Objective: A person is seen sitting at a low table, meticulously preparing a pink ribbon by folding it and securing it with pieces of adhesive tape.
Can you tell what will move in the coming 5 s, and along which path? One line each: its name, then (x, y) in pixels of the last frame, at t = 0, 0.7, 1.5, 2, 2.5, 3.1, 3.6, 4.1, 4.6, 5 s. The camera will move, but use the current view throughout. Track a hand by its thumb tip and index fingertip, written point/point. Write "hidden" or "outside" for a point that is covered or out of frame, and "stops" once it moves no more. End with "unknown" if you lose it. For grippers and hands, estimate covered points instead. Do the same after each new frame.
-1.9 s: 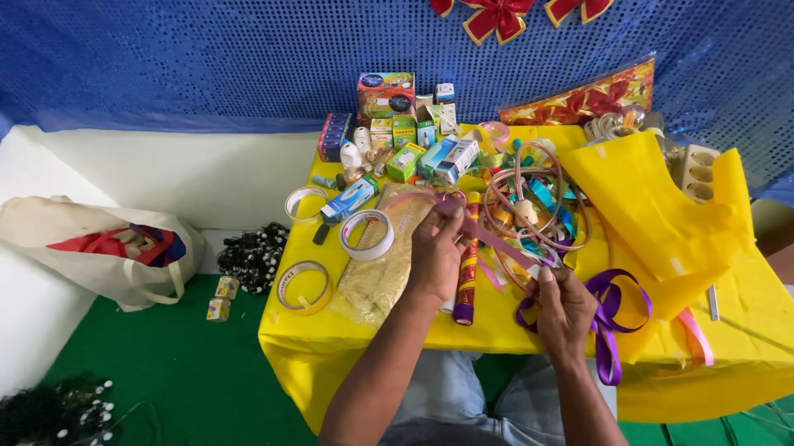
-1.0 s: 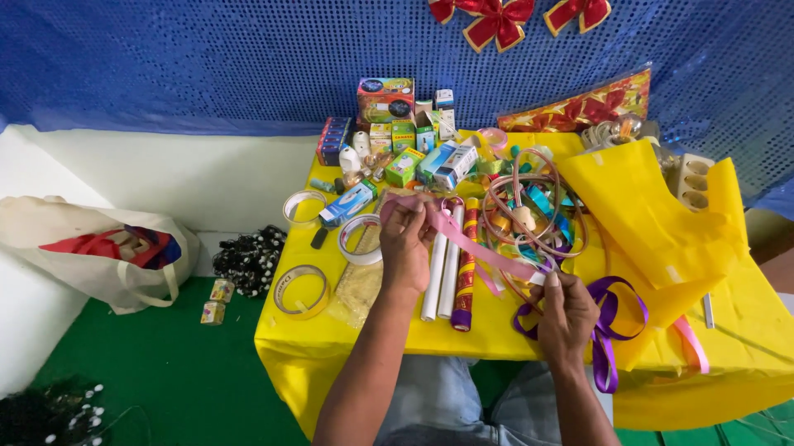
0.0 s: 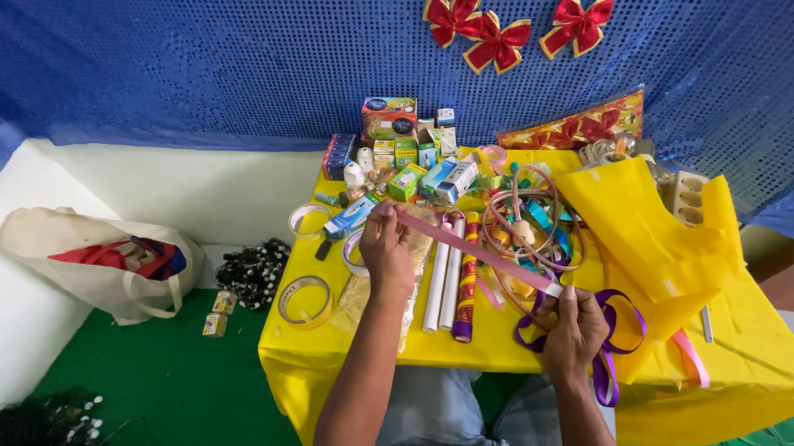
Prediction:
long pink ribbon: (473, 250) (496, 237) (491, 244) (507, 258) (544, 254) (525, 269) (525, 287) (522, 286) (503, 302) (519, 266)
red and yellow wrapped tube: (468, 278) (468, 278) (468, 278) (468, 278) (468, 278) (468, 278) (503, 260) hidden hidden (525, 270)
left hand: (390, 210)/(390, 203) (508, 250)/(504, 241) (466, 221)/(462, 215) (509, 296)/(509, 281) (490, 238)/(481, 238) (483, 226)/(469, 224) (484, 203)/(470, 190) (496, 188)/(489, 181) (477, 163)/(481, 161) (516, 203)/(525, 210)
right hand: (571, 289)/(558, 293) (546, 262)/(535, 253) (523, 280)/(523, 266) (569, 266)/(574, 248) (638, 262)/(640, 249) (629, 273)/(625, 263) (625, 279)/(616, 268) (609, 276)/(602, 266) (588, 269)/(581, 258) (582, 241)/(578, 224)

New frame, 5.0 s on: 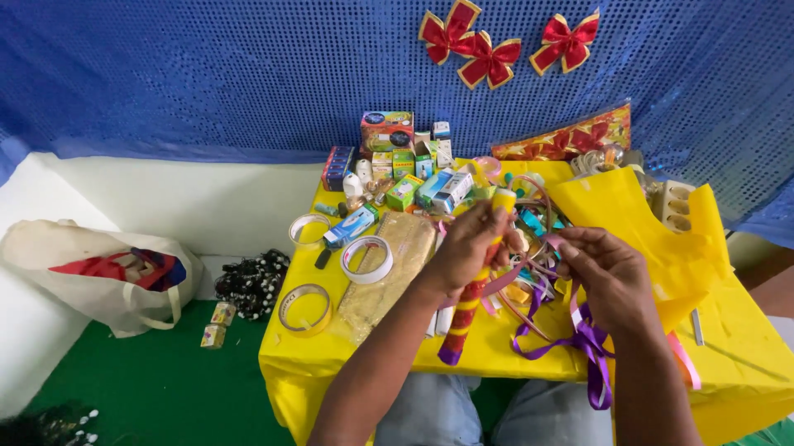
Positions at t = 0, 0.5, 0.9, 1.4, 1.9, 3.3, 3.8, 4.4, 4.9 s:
long pink ribbon: (509, 278) (533, 253) (527, 247) (523, 238) (520, 255) (546, 319) (590, 325) (610, 325) (596, 330)
red and yellow wrapped tube: (476, 280) (490, 299) (477, 282) (456, 257) (474, 266) (521, 269) (541, 254) (528, 267) (543, 262)
left hand: (502, 217)/(512, 223) (515, 236)/(513, 235) (497, 232)/(489, 223) (468, 206)/(455, 207) (519, 238)/(504, 235) (560, 272)/(548, 240) (544, 248)/(550, 215) (547, 248)/(552, 234) (550, 251)/(556, 238)
right hand: (568, 253)/(564, 237) (553, 276)/(557, 265) (568, 285)/(571, 275) (592, 282)/(593, 274) (534, 274)/(536, 243) (559, 258)/(554, 253) (584, 256)/(581, 253) (604, 260)/(600, 256) (591, 270)/(590, 267)

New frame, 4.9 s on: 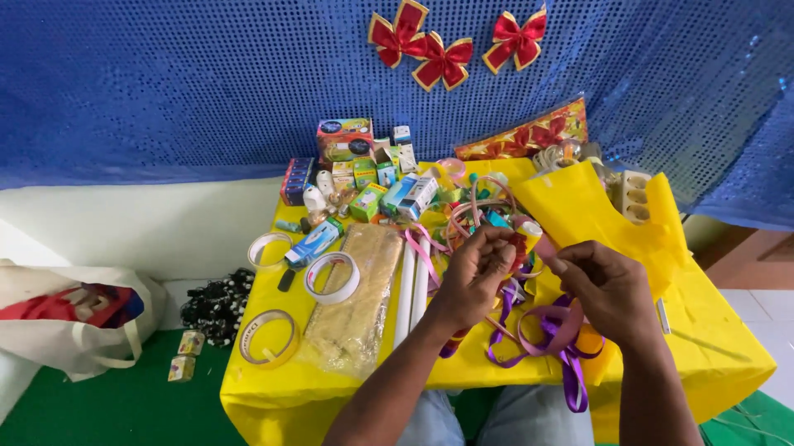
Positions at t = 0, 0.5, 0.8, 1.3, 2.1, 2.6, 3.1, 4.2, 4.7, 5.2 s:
long pink ribbon: (566, 330) (557, 306) (554, 309) (525, 274) (506, 199) (515, 207) (486, 213) (475, 236) (476, 238) (483, 244)
red and yellow wrapped tube: (493, 284) (481, 284) (481, 286) (498, 257) (380, 216) (404, 252) (491, 222) (435, 199) (445, 205) (454, 223)
left hand: (513, 255)/(518, 240) (497, 253)/(505, 237) (497, 251)/(508, 234) (528, 269)/(531, 241) (348, 129)/(398, 145) (390, 168)/(437, 184) (514, 221)/(495, 250) (453, 209)/(441, 181) (457, 214)/(444, 191) (463, 234)/(456, 207)
right hand: (556, 269)/(555, 266) (580, 282)/(592, 277) (572, 279)/(584, 274) (528, 266)/(540, 261) (600, 240)/(594, 229) (603, 237)/(599, 232) (525, 238)/(517, 212) (479, 191)/(477, 188) (479, 207)/(475, 205) (483, 213)/(478, 204)

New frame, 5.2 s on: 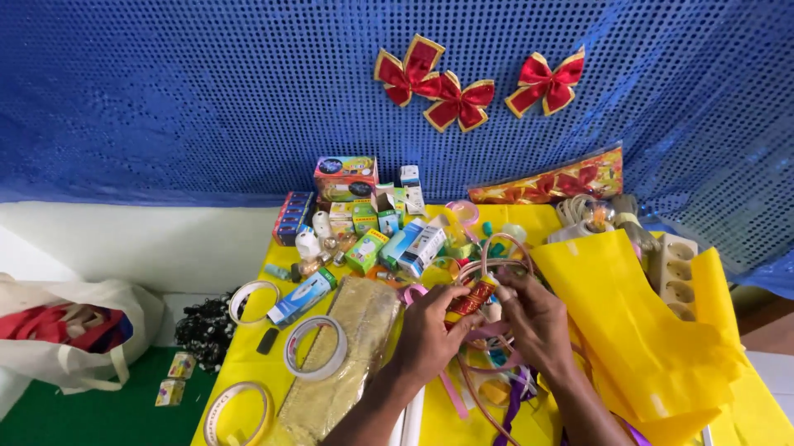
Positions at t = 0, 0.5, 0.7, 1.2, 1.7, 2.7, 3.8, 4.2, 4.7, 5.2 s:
red and yellow wrapped tube: (465, 305) (466, 304) (469, 308) (470, 310) (453, 327) (464, 312) (438, 347) stops
left hand: (475, 318)/(468, 287) (474, 314)/(474, 293) (478, 316)/(477, 293) (482, 317)/(477, 296) (477, 320)/(472, 295) (480, 316)/(480, 291) (485, 306)/(480, 304) (475, 299)/(473, 297) (465, 298)/(467, 298) (464, 297)/(465, 296)
right hand: (501, 291)/(495, 278) (495, 302)/(495, 287) (494, 303)/(495, 287) (489, 307)/(492, 291) (490, 313)/(491, 294) (502, 299)/(501, 286) (498, 307)/(502, 295) (496, 308)/(499, 295) (496, 309)/(499, 296) (529, 294)/(531, 267)

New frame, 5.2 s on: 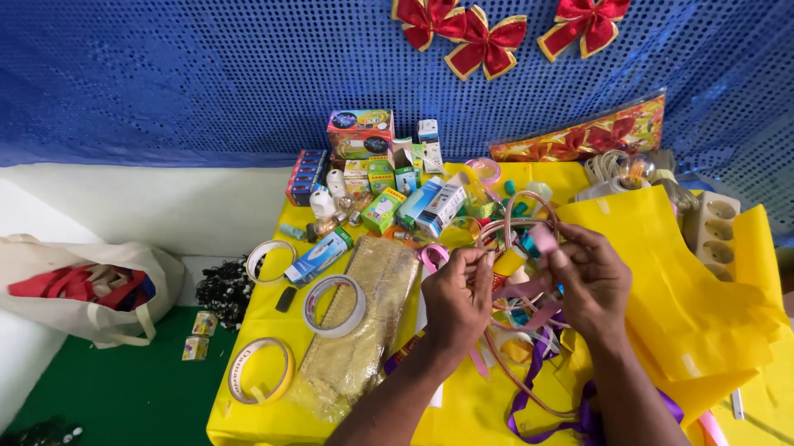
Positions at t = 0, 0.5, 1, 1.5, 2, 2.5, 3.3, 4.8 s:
long pink ribbon: (530, 285) (514, 301) (518, 302) (516, 304) (523, 302) (522, 303) (522, 306) (519, 300)
red and yellow wrapped tube: (459, 310) (457, 309) (462, 310) (464, 312) (463, 312) (478, 300) (478, 298) (476, 293)
left hand: (486, 258)/(487, 257) (488, 257)/(488, 257) (491, 258)/(492, 254) (508, 265)/(506, 263) (515, 277)/(513, 266) (512, 285)/(514, 256) (507, 281)/(519, 257) (504, 279)/(512, 255)
right hand: (555, 255)/(558, 227) (519, 272)/(519, 253) (515, 271)/(515, 246) (518, 276)/(517, 249) (519, 278)/(516, 250) (520, 276)/(519, 247) (527, 273)/(523, 248) (525, 268)/(530, 246)

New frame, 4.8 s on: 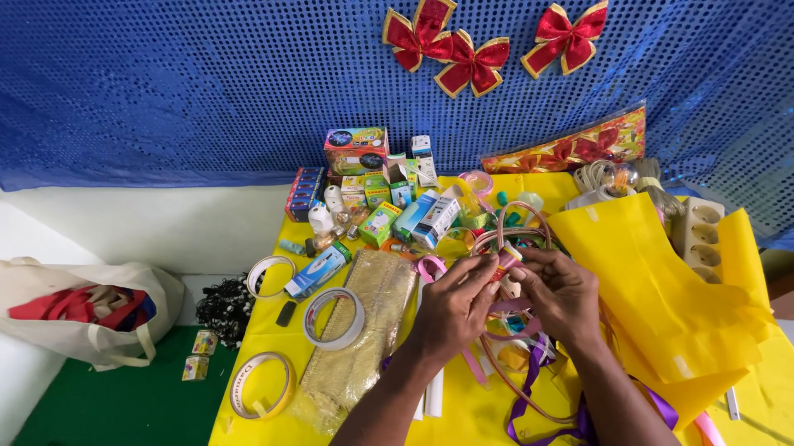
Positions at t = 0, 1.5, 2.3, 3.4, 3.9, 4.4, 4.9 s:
left hand: (496, 283)/(503, 260) (496, 293)/(489, 265) (513, 299)/(488, 262) (499, 285)/(495, 273) (490, 293)/(495, 280) (476, 276)/(485, 272) (473, 273)/(480, 265)
right hand: (517, 273)/(521, 250) (518, 275)/(521, 266) (521, 278)/(519, 280) (529, 285)/(527, 293) (533, 282)/(528, 284) (548, 279)/(549, 294) (543, 271)/(538, 264)

